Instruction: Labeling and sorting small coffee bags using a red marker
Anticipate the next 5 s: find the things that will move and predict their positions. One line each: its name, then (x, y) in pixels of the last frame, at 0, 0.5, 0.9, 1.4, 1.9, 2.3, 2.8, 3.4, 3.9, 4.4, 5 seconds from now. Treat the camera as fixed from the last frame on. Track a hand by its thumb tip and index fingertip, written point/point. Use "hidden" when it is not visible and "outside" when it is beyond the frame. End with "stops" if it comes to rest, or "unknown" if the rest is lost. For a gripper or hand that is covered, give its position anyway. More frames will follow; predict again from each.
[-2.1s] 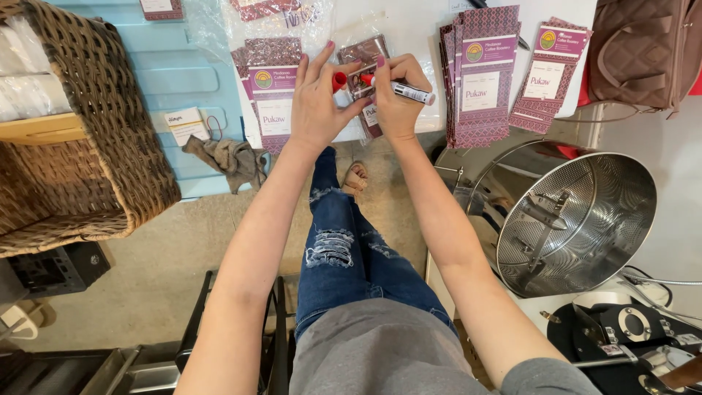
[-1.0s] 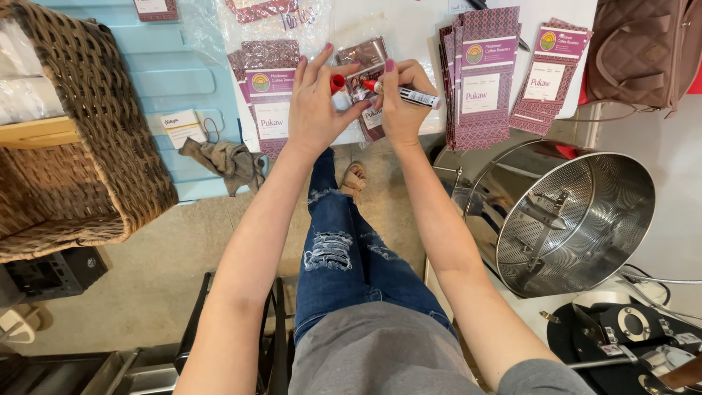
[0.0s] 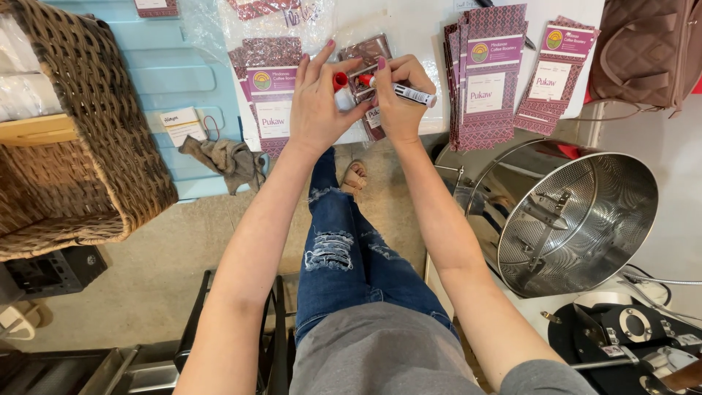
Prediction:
red marker with white barrel: (399, 90) (401, 85) (426, 101) (412, 111) (408, 113) (414, 112) (421, 112) (422, 112) (423, 115) (413, 121) (419, 119)
left hand: (371, 100)/(354, 61) (372, 101)/(351, 55) (379, 118)/(352, 59) (381, 117)/(350, 66) (382, 117)/(351, 61) (378, 122)/(352, 59) (378, 123)/(348, 75) (378, 122)/(349, 68) (381, 125)/(347, 79) (383, 128)/(350, 76) (383, 135)/(348, 82)
right hand: (382, 61)/(392, 92) (389, 53)/(391, 83) (415, 73)/(415, 87) (394, 82)/(401, 110) (396, 85)/(402, 113) (404, 84)/(408, 111) (413, 83)/(412, 111) (416, 88)/(412, 108) (420, 87)/(416, 112) (398, 93)/(405, 120) (403, 96)/(410, 120)

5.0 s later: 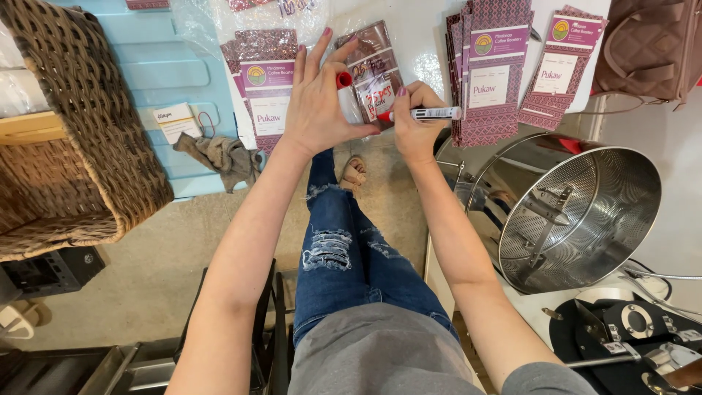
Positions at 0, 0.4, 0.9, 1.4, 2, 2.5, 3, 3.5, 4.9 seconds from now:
red marker with white barrel: (420, 114) (423, 113) (428, 115) (430, 114) (438, 115) (444, 117) (443, 127) (440, 129) (461, 165)
red marker cap: (343, 80) (344, 80) (343, 79) (344, 78) (343, 81) (343, 80) (342, 81) (343, 80) (378, 185)
left hand: (383, 131)/(347, 76) (383, 130)/(348, 75) (384, 131)/(348, 76) (388, 129)/(348, 74) (386, 130)/(348, 75) (385, 130)/(348, 76) (385, 130)/(346, 78) (387, 129)/(347, 76) (384, 197)/(378, 182)
right hand: (404, 90)/(411, 116) (411, 85)/(410, 115) (417, 86)/(419, 115) (418, 85)/(420, 115) (430, 87)/(427, 114) (438, 88)/(436, 112) (437, 91)/(433, 119) (435, 96)/(434, 124) (468, 140)/(445, 156)

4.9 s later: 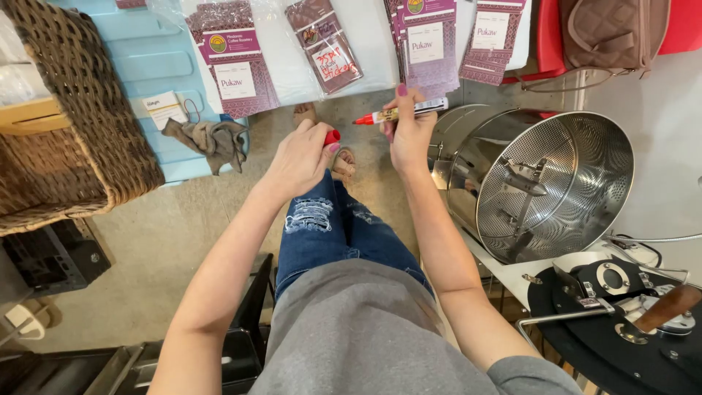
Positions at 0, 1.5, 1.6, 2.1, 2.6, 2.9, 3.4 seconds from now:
red marker with white barrel: (401, 112) (377, 118) (377, 119) (354, 120) (359, 129) (359, 119) (307, 86)
red marker cap: (331, 137) (342, 135) (340, 135) (316, 133) (321, 135) (324, 124) hidden
left hand: (336, 146)/(333, 136) (348, 140)/(346, 135) (347, 139)/(342, 133) (322, 137)/(317, 131) (326, 138)/(321, 128) (324, 129)/(325, 116) (326, 115)/(303, 95)
right hand: (403, 87)/(388, 106) (363, 99)/(359, 119) (364, 101)/(356, 120) (354, 88)/(357, 110) (373, 101)/(366, 123) (373, 93)/(364, 114) (378, 66)/(371, 53)

